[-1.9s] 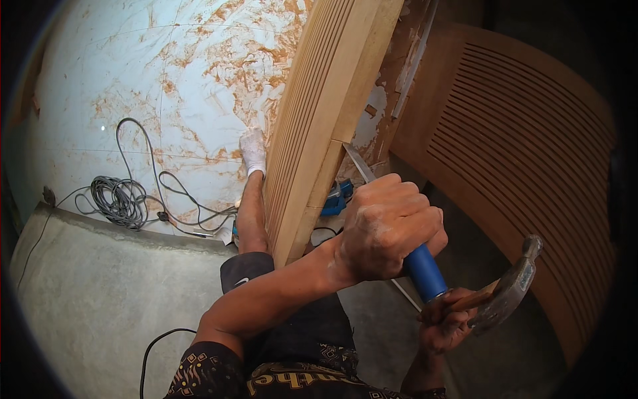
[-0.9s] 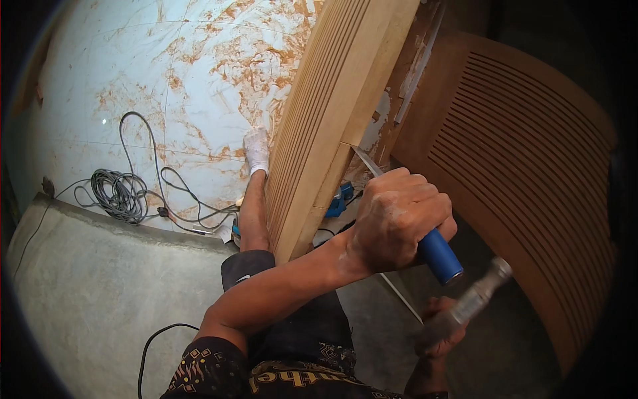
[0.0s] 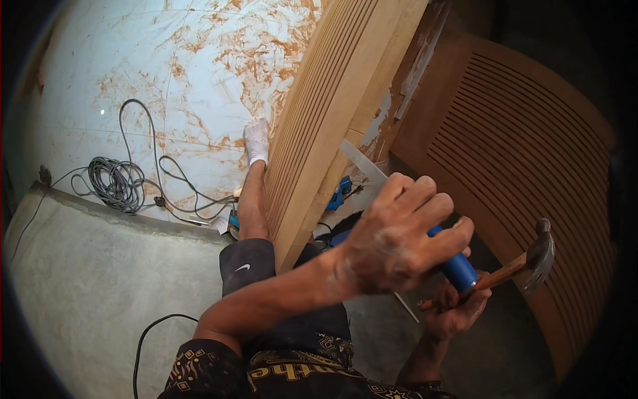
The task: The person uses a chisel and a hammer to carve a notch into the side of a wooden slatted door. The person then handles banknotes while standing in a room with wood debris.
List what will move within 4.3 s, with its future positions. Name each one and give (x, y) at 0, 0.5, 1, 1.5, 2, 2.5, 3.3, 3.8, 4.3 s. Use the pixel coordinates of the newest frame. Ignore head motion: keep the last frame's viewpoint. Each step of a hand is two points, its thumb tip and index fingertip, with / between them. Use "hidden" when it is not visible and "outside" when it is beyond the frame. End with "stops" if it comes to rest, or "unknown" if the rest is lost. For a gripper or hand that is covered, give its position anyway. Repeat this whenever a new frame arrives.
chisel with blue handle: (441, 247) (452, 241) (453, 239) (452, 237) (451, 238) (451, 241) (450, 242) (455, 231) (445, 233)
claw hammer with wooden handle: (506, 272) (503, 262) (505, 256) (506, 252) (506, 252) (508, 257) (507, 274) (470, 315) (466, 300)
left hand: (461, 254)/(454, 235) (467, 222)/(434, 222) (465, 214)/(436, 217) (463, 213)/(433, 214) (462, 215)/(434, 215) (456, 220)/(438, 216) (454, 222)/(439, 217) (459, 208)/(436, 210) (453, 211)/(427, 214)
right hand: (492, 296)/(467, 279) (491, 288)/(464, 274) (491, 283)/(464, 269) (488, 280)/(461, 267) (487, 282)/(460, 267) (488, 285)/(462, 270) (483, 304)/(462, 282) (451, 319)/(450, 312) (443, 323)/(450, 302)

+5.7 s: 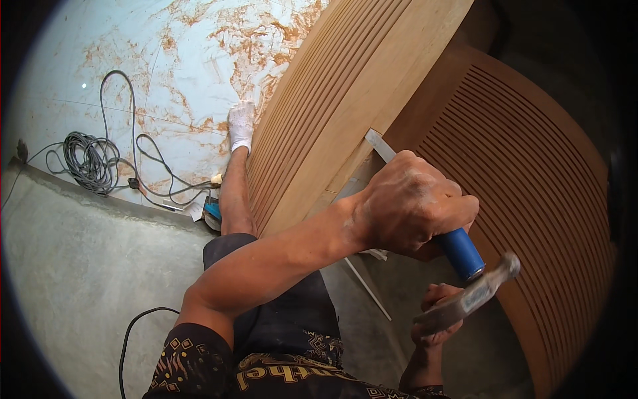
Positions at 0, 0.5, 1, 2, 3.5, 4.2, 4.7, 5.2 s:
chisel with blue handle: (453, 241) (473, 229) (443, 278) (441, 268) (446, 260) (442, 259) (440, 260) (441, 268)
claw hammer with wooden handle: (459, 305) (483, 323) (502, 322) (495, 316) (471, 336) (459, 335) (457, 342) (474, 325)
left hand: (460, 223)/(444, 221) (475, 213)/(459, 213) (447, 259)/(437, 249) (452, 248)/(431, 238) (451, 240)/(441, 232) (451, 237)/(436, 232) (447, 235)/(430, 232) (448, 244)/(433, 237)
right hand: (439, 320)/(438, 303) (451, 330)/(447, 308) (470, 334)/(458, 305) (468, 329)/(454, 300) (437, 322)/(441, 306) (420, 331)/(429, 314) (426, 330)/(421, 312) (442, 334)/(440, 310)

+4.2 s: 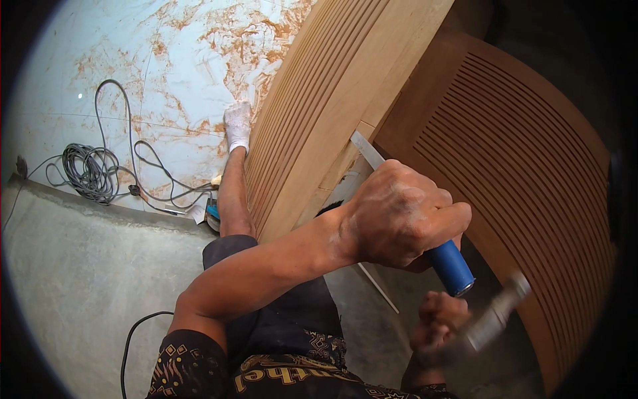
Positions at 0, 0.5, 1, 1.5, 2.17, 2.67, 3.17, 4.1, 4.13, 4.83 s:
chisel with blue handle: (444, 255) (442, 257) (443, 265) (429, 275) (426, 278) (434, 268) (432, 265) (430, 262) stops
claw hammer with wooden handle: (465, 330) (462, 337) (479, 320) (481, 316) (476, 311) (456, 323) (451, 351) (442, 319) (443, 318) (468, 328)
left hand: (452, 232)/(436, 228) (449, 230)/(431, 228) (450, 240)/(434, 233) (435, 251)/(421, 244) (430, 251)/(423, 243) (439, 235)/(422, 237) (443, 236)/(418, 238) (439, 235)/(413, 237) (438, 234)/(412, 237) (448, 227)/(421, 230)
right hand: (425, 327)/(433, 309) (431, 325)/(425, 307) (447, 331)/(445, 304) (450, 333)/(441, 300) (450, 324)/(434, 294) (457, 299)/(433, 307) (421, 335)/(417, 321) (417, 321)/(417, 314) (414, 319)/(417, 315) (439, 329)/(438, 301)

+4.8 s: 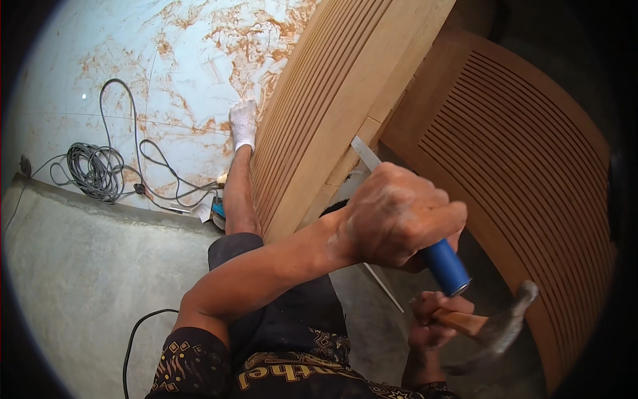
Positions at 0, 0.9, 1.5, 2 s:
chisel with blue handle: (439, 255) (428, 289) (426, 281) (426, 280)
claw hammer with wooden handle: (475, 326) (487, 295) stops
left hand: (455, 223)/(429, 226) (437, 256)/(427, 254) (432, 250)/(421, 246) (435, 251)/(422, 246)
right hand: (446, 326)/(445, 299) (457, 308)/(450, 291) (463, 311)/(452, 283) (463, 317)/(457, 285)

